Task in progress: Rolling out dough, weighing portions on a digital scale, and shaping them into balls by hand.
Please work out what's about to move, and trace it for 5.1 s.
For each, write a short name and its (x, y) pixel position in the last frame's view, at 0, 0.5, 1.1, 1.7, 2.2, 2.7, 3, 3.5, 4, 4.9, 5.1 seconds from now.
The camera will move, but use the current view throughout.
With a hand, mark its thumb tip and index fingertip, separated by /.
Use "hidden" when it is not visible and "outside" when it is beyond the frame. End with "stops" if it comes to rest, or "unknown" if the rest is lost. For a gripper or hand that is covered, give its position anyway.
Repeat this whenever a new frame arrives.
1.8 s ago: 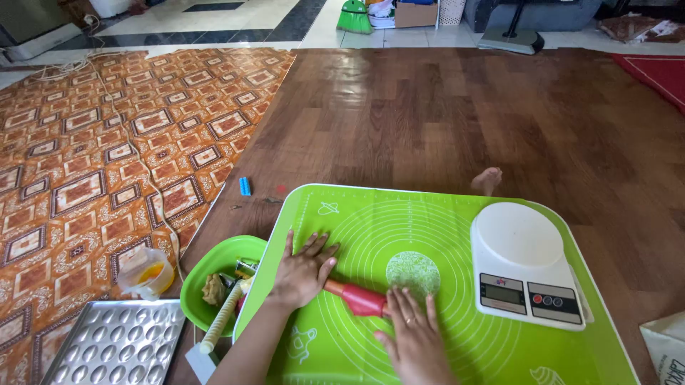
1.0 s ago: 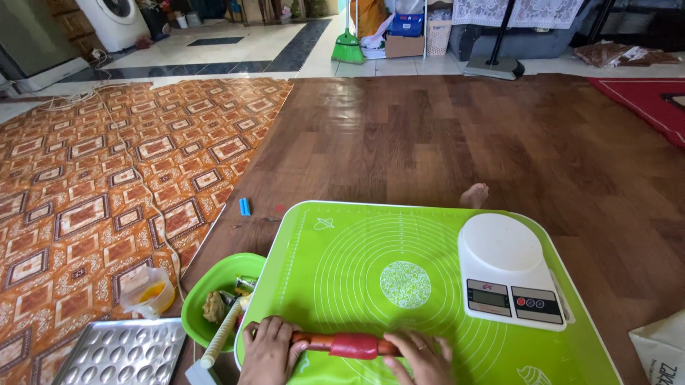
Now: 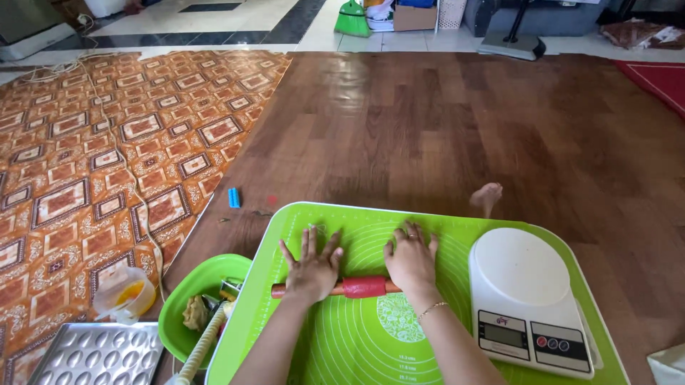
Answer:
wooden rolling pin: (349, 288) (348, 301) (350, 321) (348, 341) (346, 354) (346, 380) (357, 379) hidden hidden (344, 254) (343, 255)
red dough piece: (364, 287) (365, 301) (367, 324) (367, 342) (368, 357) (369, 381) (372, 383) hidden hidden (360, 253) (360, 255)
left hand: (342, 249)/(337, 235) (351, 273)/(343, 258) (348, 311)/(343, 280) (345, 345)/(348, 311) (348, 379)/(343, 331) outside outside/(321, 376) outside outside (327, 232)/(325, 229) (328, 236)/(321, 226)
right hand: (389, 246)/(394, 237) (390, 261)/(394, 239) (391, 290)/(393, 274) (388, 328)/(382, 312) (393, 360)/(386, 332) outside/(395, 362) outside/(409, 361) (401, 381)/(396, 361) outside (376, 224)/(381, 221) (376, 234)/(384, 229)

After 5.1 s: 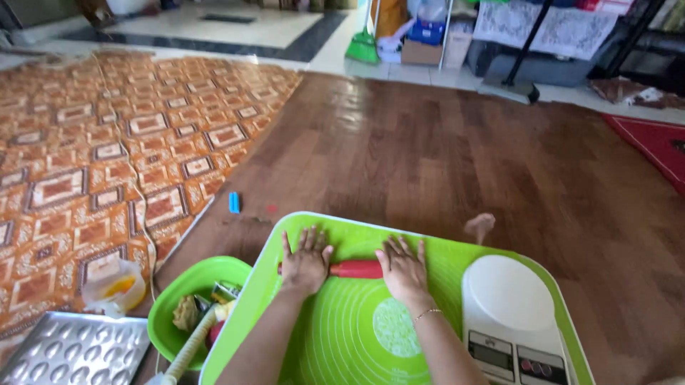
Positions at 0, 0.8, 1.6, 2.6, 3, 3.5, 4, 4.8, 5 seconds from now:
wooden rolling pin: (345, 268) (346, 298) (346, 317) (345, 334) (345, 332) (344, 336) (344, 346) (344, 353) (343, 353)
red dough piece: (361, 269) (361, 300) (362, 320) (363, 340) (361, 336) (361, 342) (362, 350) (361, 359) (363, 359)
left hand: (333, 247)/(325, 238) (332, 290)/(321, 268) (325, 321)/(322, 291) (292, 352)/(320, 322) (299, 331)/(308, 330) (302, 339)/(310, 326) (293, 341)/(312, 332) (297, 350)/(306, 348) (297, 352)/(314, 343)
right hand: (378, 251)/(384, 247) (383, 295)/(386, 285) (389, 338)/(390, 306) (406, 366)/(396, 332) (415, 350)/(405, 337) (410, 367)/(401, 348) (413, 361)/(408, 361) (405, 367)/(397, 354) (402, 370)/(403, 357)

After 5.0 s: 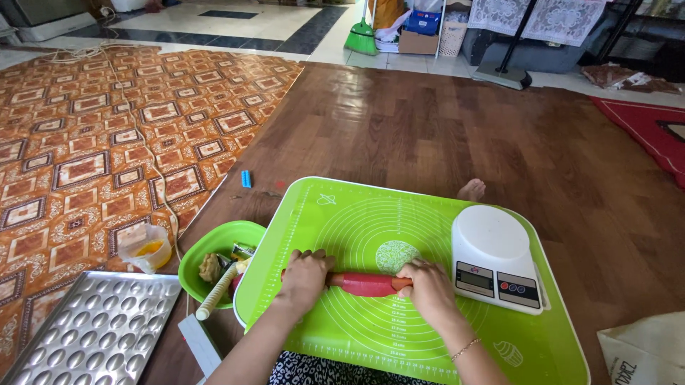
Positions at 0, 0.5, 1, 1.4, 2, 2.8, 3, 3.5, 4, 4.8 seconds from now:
wooden rolling pin: (351, 280) (352, 279) (352, 284) (352, 285) (351, 291) stops
red dough piece: (367, 284) (368, 284) (368, 288) (367, 291) (367, 293) (368, 293) (368, 296) (368, 295) (369, 298) (372, 299)
left hand: (312, 280)/(326, 274) (302, 285)/(324, 272) (310, 285)/(327, 276) (316, 289)/(327, 285) (317, 296)/(326, 293) (311, 296)/(328, 283) (315, 297)/(328, 291) (317, 294)/(326, 291) (323, 306)/(327, 291) (320, 302)/(329, 282)
right hand: (400, 291)/(400, 282) (415, 292)/(398, 287) (412, 294)/(401, 283) (413, 294)/(401, 278) (415, 297)/(403, 287) (415, 301)/(403, 291) (417, 302)/(406, 296) (423, 305)/(401, 287) (411, 304)/(408, 297) (417, 306)/(405, 294)

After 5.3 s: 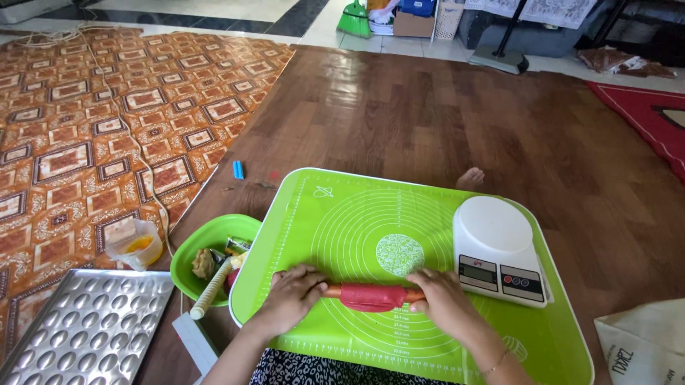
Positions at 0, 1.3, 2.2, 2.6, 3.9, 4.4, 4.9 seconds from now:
left hand: (326, 290)/(329, 280) (320, 301)/(324, 291) (324, 301)/(328, 296) (320, 301)/(324, 295) (323, 311)/(327, 295) (324, 301)/(326, 297) (323, 315)/(328, 301)
right hand: (412, 306)/(407, 284) (423, 304)/(411, 286) (432, 306)/(410, 287) (419, 303)/(410, 294) (412, 308)/(410, 296) (414, 300)/(405, 290) (410, 306)/(410, 298)

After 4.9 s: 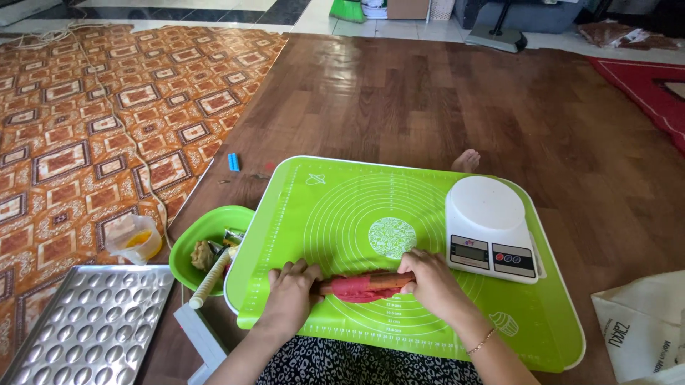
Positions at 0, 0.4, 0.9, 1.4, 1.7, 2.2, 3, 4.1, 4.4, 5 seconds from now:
wooden rolling pin: (349, 286) (350, 285) (355, 286) (353, 289) (355, 287) (355, 290) (354, 290) (356, 291) (356, 288) (343, 272)
red dough piece: (359, 289) (361, 290) (362, 291) (362, 291) (364, 291) (365, 289) (369, 287) (364, 276) (361, 285) (370, 283)
left hand: (318, 300)/(322, 286) (320, 292)/(324, 280) (328, 308)/(323, 290) (322, 310)/(323, 291) (328, 307)/(328, 289) (316, 309)/(328, 287) (325, 317)/(328, 298) (328, 317)/(327, 298) (328, 311)/(328, 298) (313, 278)/(321, 295)
right hand: (403, 288)/(403, 280) (409, 281)/(398, 273) (407, 283)/(402, 276) (409, 282)/(397, 274) (408, 281)/(400, 274) (410, 284)/(403, 280) (405, 276)/(402, 275) (348, 298)/(344, 291) (356, 311)/(355, 300) (355, 307)/(360, 298)

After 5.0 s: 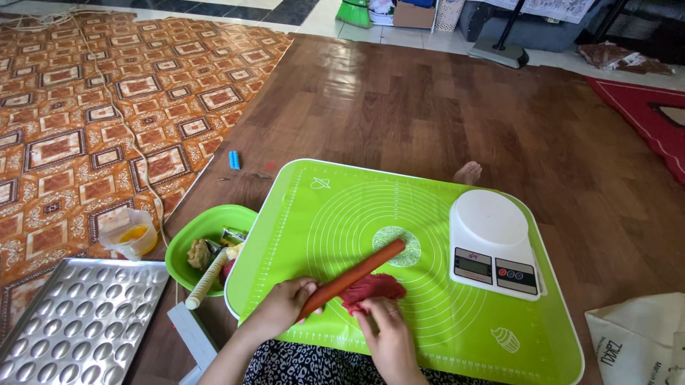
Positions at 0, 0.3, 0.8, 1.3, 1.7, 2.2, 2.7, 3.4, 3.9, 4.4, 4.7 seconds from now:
wooden rolling pin: (347, 279) (354, 284) (323, 246) (326, 257) (325, 255) (321, 257) (351, 243) (298, 239) (287, 241) stops
red dough piece: (372, 291) (367, 297) (358, 291) (356, 291) (380, 287) (401, 272) (347, 264) (368, 268) (374, 277) (384, 264) (379, 273)
left hand: (317, 284)/(323, 301) (329, 316)/(325, 296) (301, 269)/(326, 279) (304, 270)/(328, 285) (304, 268)/(326, 284) (299, 266)/(321, 289) (334, 279)/(345, 299) (284, 253)/(305, 272) (276, 255)/(296, 273) stops
right hand: (357, 314)/(362, 306) (350, 310)/(369, 303) (344, 302)/(378, 271) (361, 294)/(359, 278) (390, 290)/(384, 270) (401, 267)/(394, 257) (367, 242)/(340, 248) (394, 251)/(361, 257) (377, 276)/(372, 260) (383, 272)/(372, 256) (381, 273)/(374, 263)

